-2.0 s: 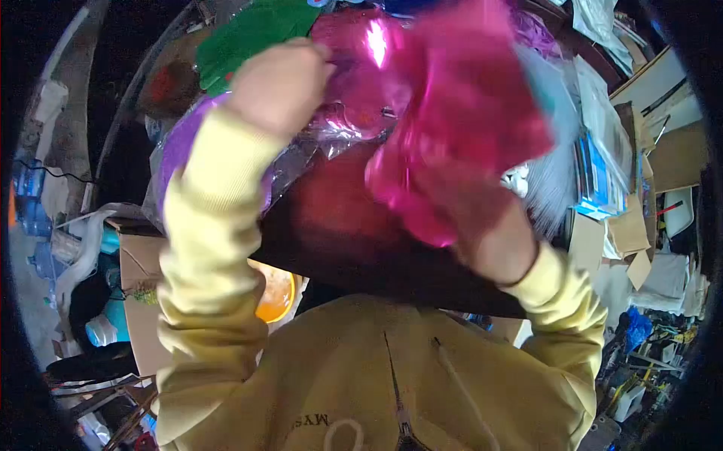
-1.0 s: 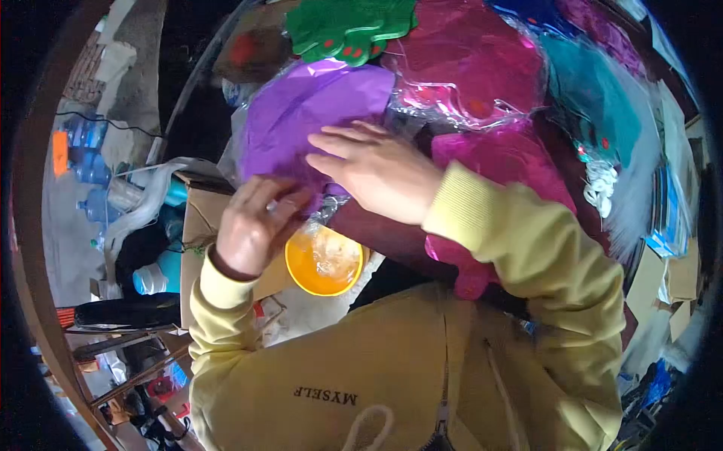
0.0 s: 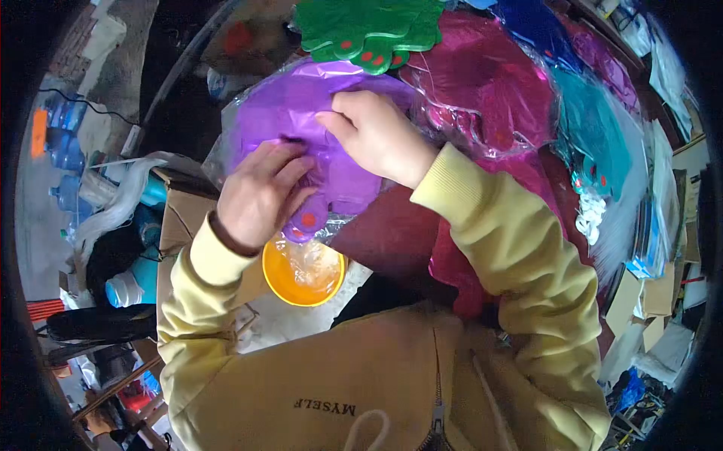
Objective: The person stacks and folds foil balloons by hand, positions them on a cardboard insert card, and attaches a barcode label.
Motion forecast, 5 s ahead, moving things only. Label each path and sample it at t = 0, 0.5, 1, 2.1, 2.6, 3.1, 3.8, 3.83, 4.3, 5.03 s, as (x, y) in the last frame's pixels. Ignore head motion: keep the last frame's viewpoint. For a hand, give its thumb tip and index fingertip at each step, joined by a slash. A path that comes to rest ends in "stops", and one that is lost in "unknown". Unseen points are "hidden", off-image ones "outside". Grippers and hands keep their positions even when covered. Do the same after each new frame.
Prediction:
purple foil balloon: (316, 124) outside outside outside outside hidden hidden hidden hidden hidden
green foil balloon: (367, 25) (367, 25) (367, 25) (368, 49) (359, 23) outside hidden hidden hidden hidden
left hand: (310, 188)/(309, 163) (301, 154)/(312, 129) (346, 29)/(340, 26) (352, 38)/(349, 36) (354, 17)/(352, 13) (386, 42)/(391, 19) outside outside outside (534, 29)/(535, 27)

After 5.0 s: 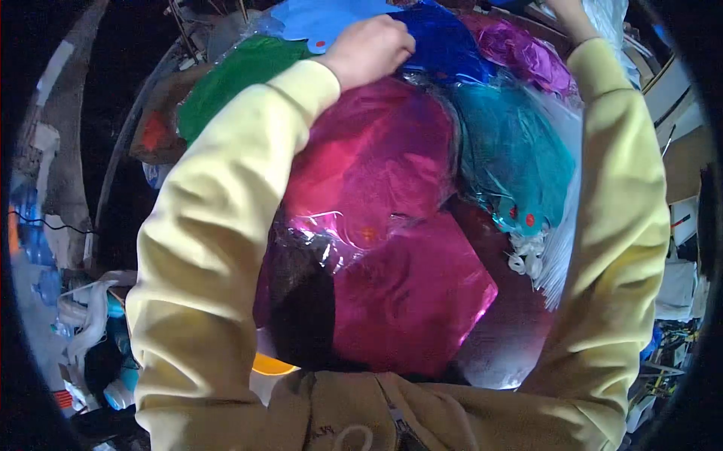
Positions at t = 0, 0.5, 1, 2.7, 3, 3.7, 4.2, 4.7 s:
dark blue foil balloon: (441, 45) (441, 45) (415, 67) hidden hidden hidden hidden hidden
magenta foil balloon: (520, 51) (520, 51) (520, 51) (520, 51) (520, 51) (520, 51) (528, 75) (525, 71)
left hand: (404, 53)/(406, 50) (446, 78)/(448, 76) (437, 73)/(426, 66) unknown
right hand: outside (441, 59)/(434, 57) (450, 70)/(448, 57) unknown

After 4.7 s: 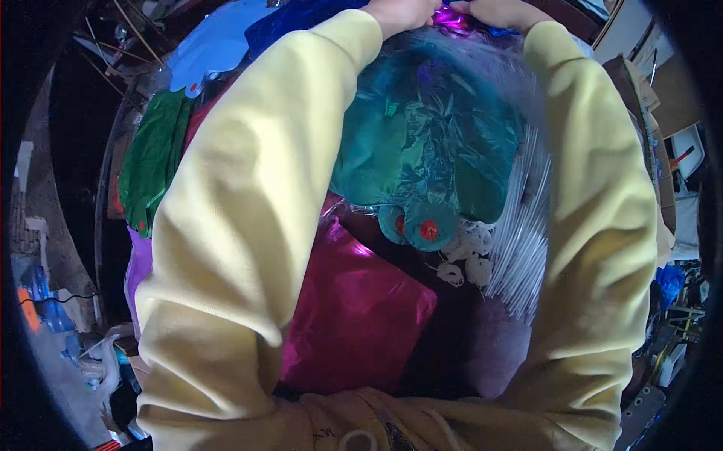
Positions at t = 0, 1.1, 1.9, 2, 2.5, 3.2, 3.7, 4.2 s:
purple foil balloon: hidden hidden hidden hidden hidden (237, 47) (342, 79) (396, 105)
dark blue foil balloon: hidden hidden hidden hidden (282, 38) (316, 44) hidden hidden
magenta foil balloon: (452, 18) hidden (549, 17) (570, 23) (445, 228) (364, 333) outside hidden

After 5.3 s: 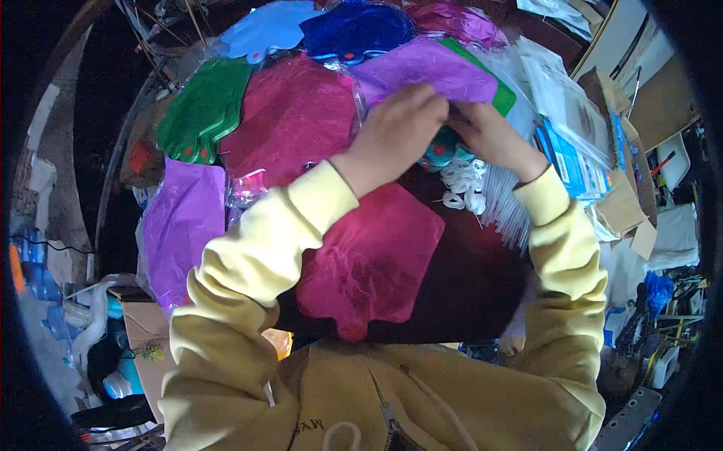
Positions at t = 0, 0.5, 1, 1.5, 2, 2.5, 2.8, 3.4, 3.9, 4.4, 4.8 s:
purple foil balloon: (424, 70) (395, 140) (363, 220) (334, 291) (338, 280) (320, 288) (337, 283) (329, 279) (344, 286) (344, 283) (337, 294)
green foil balloon: (500, 96) (481, 155) (453, 223) (419, 288) (423, 293) (409, 282) (421, 289) (405, 279) (418, 282) (369, 242) (321, 203)
dark blue foil balloon: hidden hidden hidden (434, 306) (438, 298) (431, 297) (440, 298) (421, 280) (427, 294) (425, 296) (419, 313)
teal foil balloon: (443, 144) (482, 31) (481, 94) hidden hidden hidden hidden hidden hidden hidden hidden
left hand: (437, 125)/(434, 117) (446, 135)/(452, 115) (356, 303)/(365, 266) (308, 353)/(323, 346) (335, 345)/(341, 323) (338, 345)/(338, 332) (349, 347)/(342, 332) (340, 336)/(349, 345) (353, 351)/(346, 330) (368, 350)/(372, 360) (362, 352)/(357, 369)
right hand: (445, 119)/(433, 97) outside (566, 46)/(566, 32) (370, 362)/(340, 341) (438, 252)/(442, 226) (433, 267)/(432, 221) (443, 261)/(440, 238) (444, 250)/(438, 228) (437, 263)/(436, 226) (405, 225)/(405, 208) (373, 263)/(356, 236)

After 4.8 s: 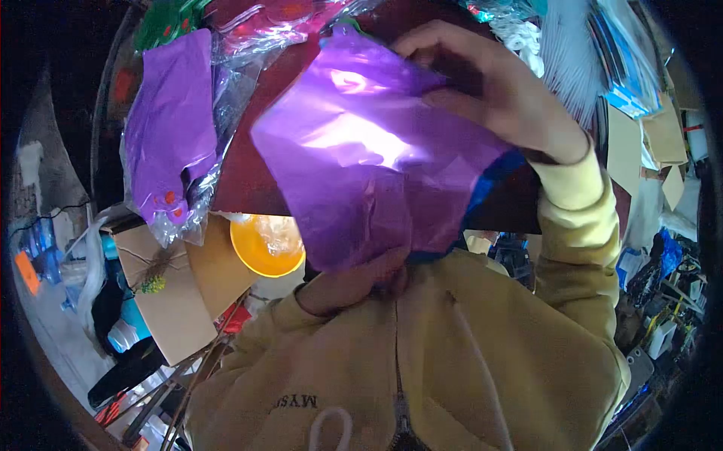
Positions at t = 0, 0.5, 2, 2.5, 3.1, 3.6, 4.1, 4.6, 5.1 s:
purple foil balloon: (373, 152) (459, 197) (452, 104) (380, 146) (384, 139) (386, 128) (389, 141) (394, 139) (404, 143)
green foil balloon: (348, 23) (408, 176) hidden hidden hidden hidden hidden hidden hidden
dark blue foil balloon: (491, 180) (505, 186) (500, 155) (491, 183) (490, 162) (491, 149) (496, 145) (500, 145) hidden
left hand: (403, 243)/(395, 268) (402, 241)/(406, 261) (412, 235)/(418, 170) (355, 265)/(357, 241) (383, 244)/(393, 231) (405, 223)/(406, 252) (418, 244)/(430, 256) (417, 233)/(421, 262) (399, 234)/(434, 237)
right hand: (431, 96)/(406, 54) (519, 80)/(509, 75) (410, 186)/(384, 147) (465, 63)/(453, 31) (402, 20)/(376, 11) (417, 19)/(391, 6) (462, 49)/(436, 33) (480, 64)/(468, 48) (422, 27)/(396, 16)

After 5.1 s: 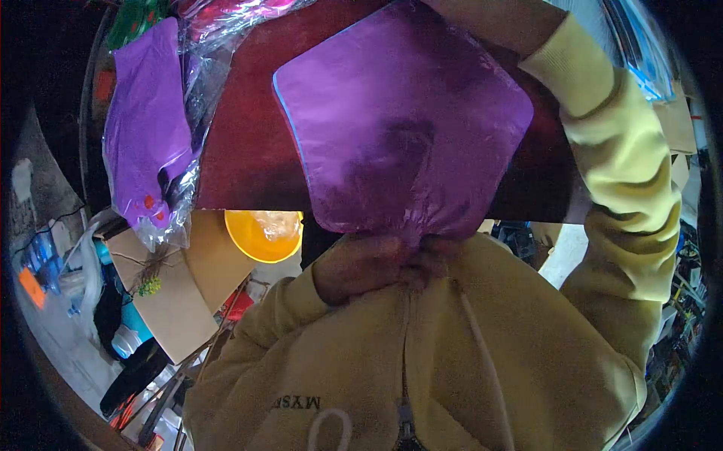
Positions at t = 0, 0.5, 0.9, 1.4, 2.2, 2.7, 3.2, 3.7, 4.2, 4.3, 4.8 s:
purple foil balloon: (401, 124) (403, 124) (395, 117) (398, 117) (396, 115) stops
left hand: (397, 228)/(437, 228) (426, 217)/(421, 254) (421, 211)/(417, 248) (424, 215)/(443, 242) (424, 212)/(435, 244) (412, 231)/(434, 239) (420, 223)/(438, 239) (416, 211)/(431, 230) (423, 207)/(430, 240) (423, 209)/(429, 244) (424, 208)/(435, 235)
right hand: outside outside (472, 13)/outside outside outside outside outside outside outside outside (467, 34)/(451, 7)

